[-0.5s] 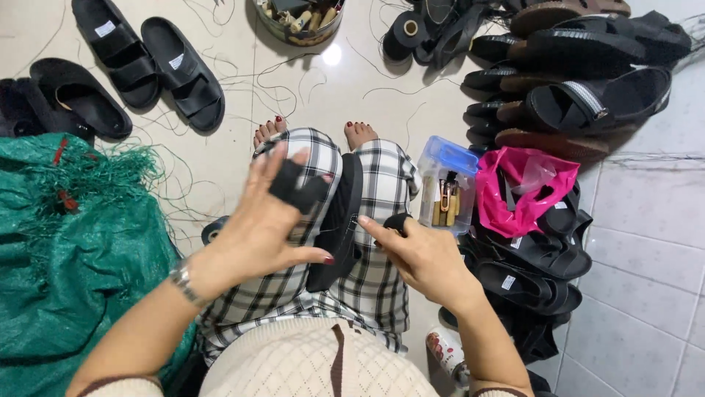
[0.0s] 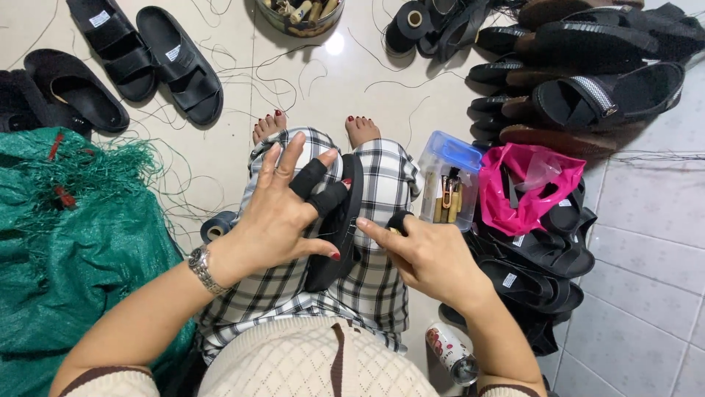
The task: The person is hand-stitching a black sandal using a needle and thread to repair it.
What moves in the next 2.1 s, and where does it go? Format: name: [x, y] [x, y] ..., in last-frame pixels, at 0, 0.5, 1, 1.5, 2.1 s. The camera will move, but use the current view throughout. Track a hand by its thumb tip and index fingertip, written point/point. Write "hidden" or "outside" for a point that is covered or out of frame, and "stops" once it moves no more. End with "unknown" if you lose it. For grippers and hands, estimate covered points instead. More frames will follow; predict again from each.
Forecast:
black sandal: [340, 224] [339, 224] [342, 217] [354, 214] [340, 217]
stitching awl needle: [361, 225] [359, 225] [366, 222] [380, 239] [411, 244]
left hand: [335, 254]/[328, 205] [343, 256]/[345, 201] [325, 248]/[335, 236] [349, 258]/[318, 261] [347, 252]/[320, 237]
right hand: [391, 245]/[361, 220] [386, 251]/[359, 224] [376, 229]/[374, 224] [416, 273]/[384, 235] [395, 256]/[395, 251]

